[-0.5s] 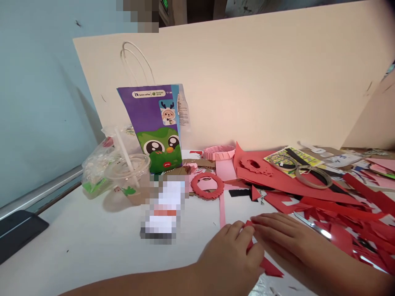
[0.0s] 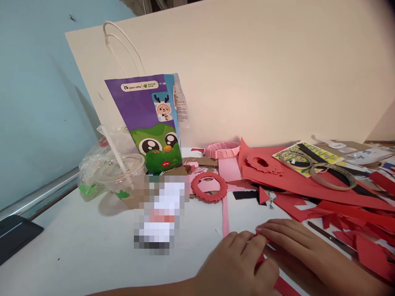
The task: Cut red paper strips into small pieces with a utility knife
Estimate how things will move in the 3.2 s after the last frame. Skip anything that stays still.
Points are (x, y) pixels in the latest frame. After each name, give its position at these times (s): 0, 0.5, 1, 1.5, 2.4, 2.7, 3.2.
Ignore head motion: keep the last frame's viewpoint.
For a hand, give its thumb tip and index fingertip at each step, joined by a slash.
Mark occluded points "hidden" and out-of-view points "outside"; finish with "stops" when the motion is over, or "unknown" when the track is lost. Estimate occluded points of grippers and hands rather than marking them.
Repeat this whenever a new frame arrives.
red folded paper arc: (262, 255) (273, 255) (276, 275) (265, 252) (257, 240) stops
left hand: (286, 289)/(262, 268) (292, 290)/(277, 236) (287, 252)/(272, 269) (276, 236)/(259, 253) (259, 225)/(254, 238) (261, 226)/(260, 244) (256, 223)/(249, 232)
right hand: (275, 248)/(259, 239) (286, 238)/(275, 224) (307, 263)/(292, 240) (299, 243)/(284, 213) (298, 262)/(289, 246) (296, 267)/(283, 260) (296, 266)/(281, 256)

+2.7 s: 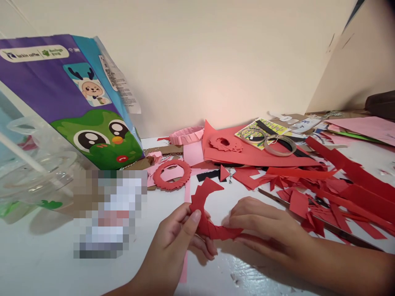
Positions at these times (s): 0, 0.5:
left hand: (206, 209)/(207, 226) (203, 207)/(200, 216)

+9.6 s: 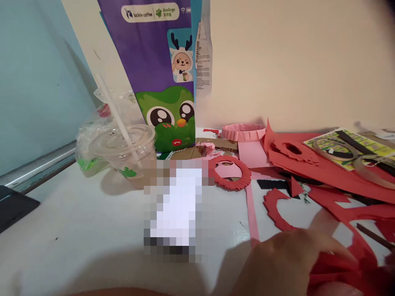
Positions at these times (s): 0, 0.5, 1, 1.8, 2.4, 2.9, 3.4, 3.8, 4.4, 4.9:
long red paper strip: (336, 267) (338, 250) (339, 234) (369, 281) hidden hidden outside (353, 251) (344, 238) (345, 240)

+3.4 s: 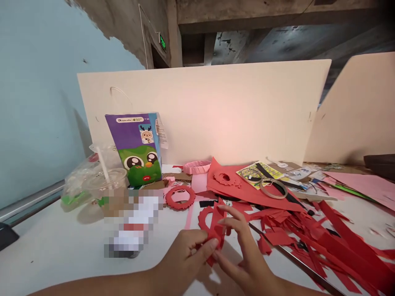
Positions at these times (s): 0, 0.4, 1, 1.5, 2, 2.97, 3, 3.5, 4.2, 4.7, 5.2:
long red paper strip: (216, 232) (215, 233) (212, 227) (212, 228) (213, 227) (216, 229) (216, 229) (217, 226) (217, 224) (218, 233) (218, 240)
left hand: (217, 237)/(207, 264) (217, 241)/(213, 250) (214, 238)/(208, 219) (214, 246)/(212, 223) (213, 232)/(212, 226) (213, 235)/(212, 237) (213, 235)/(212, 236) (213, 230)/(209, 229) (212, 228)/(205, 238) (219, 241)/(214, 256) (220, 251)/(210, 270)
right hand: (217, 247)/(218, 227) (218, 226)/(218, 217) (215, 225)/(218, 225) (216, 226)/(213, 232) (217, 231)/(223, 236) (216, 224)/(220, 236) (216, 224)/(220, 237) (216, 224)/(220, 231) (215, 224)/(217, 233) (214, 235)/(219, 255) (217, 236)/(222, 258)

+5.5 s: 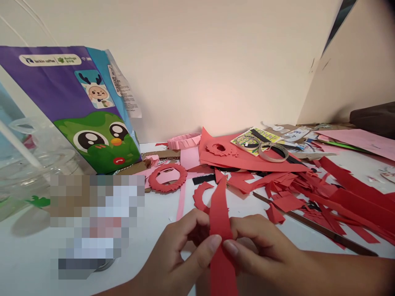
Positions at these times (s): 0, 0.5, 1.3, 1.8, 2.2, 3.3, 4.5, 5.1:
long red paper strip: (220, 234) (208, 217) (213, 231) (215, 220) (215, 217) (216, 217) (218, 212) (209, 235)
left hand: (221, 232)/(222, 245) (204, 210)/(203, 220) (209, 230)/(213, 244) (214, 217)/(212, 238) (213, 216)/(211, 231) (211, 212)/(203, 241) (209, 215)/(209, 240) (212, 224)/(210, 225)
right hand: (217, 239)/(235, 264) (217, 235)/(223, 241) (220, 234)/(220, 231) (223, 206)/(232, 225) (224, 203)/(234, 223) (227, 198)/(244, 226) (234, 190)/(237, 210) (224, 226)/(223, 221)

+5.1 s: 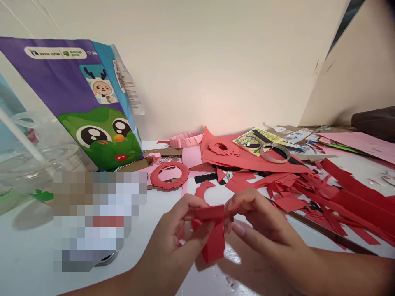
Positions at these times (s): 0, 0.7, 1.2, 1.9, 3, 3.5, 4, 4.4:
long red paper strip: (213, 232) (222, 249) (218, 220) (219, 208) (213, 204) (213, 207) stops
left hand: (216, 221)/(214, 222) (210, 225)/(220, 240) (219, 220)/(227, 222) (210, 206)/(212, 214) (208, 203)/(203, 207) (209, 208)/(199, 212) (207, 203)/(206, 220) (207, 202)/(202, 226)
right hand: (228, 223)/(228, 218) (222, 232)/(224, 228) (226, 213)/(229, 218) (232, 195)/(237, 211) (230, 193)/(232, 196) (231, 196)/(233, 198) (233, 195)/(233, 191) (230, 191)/(234, 209)

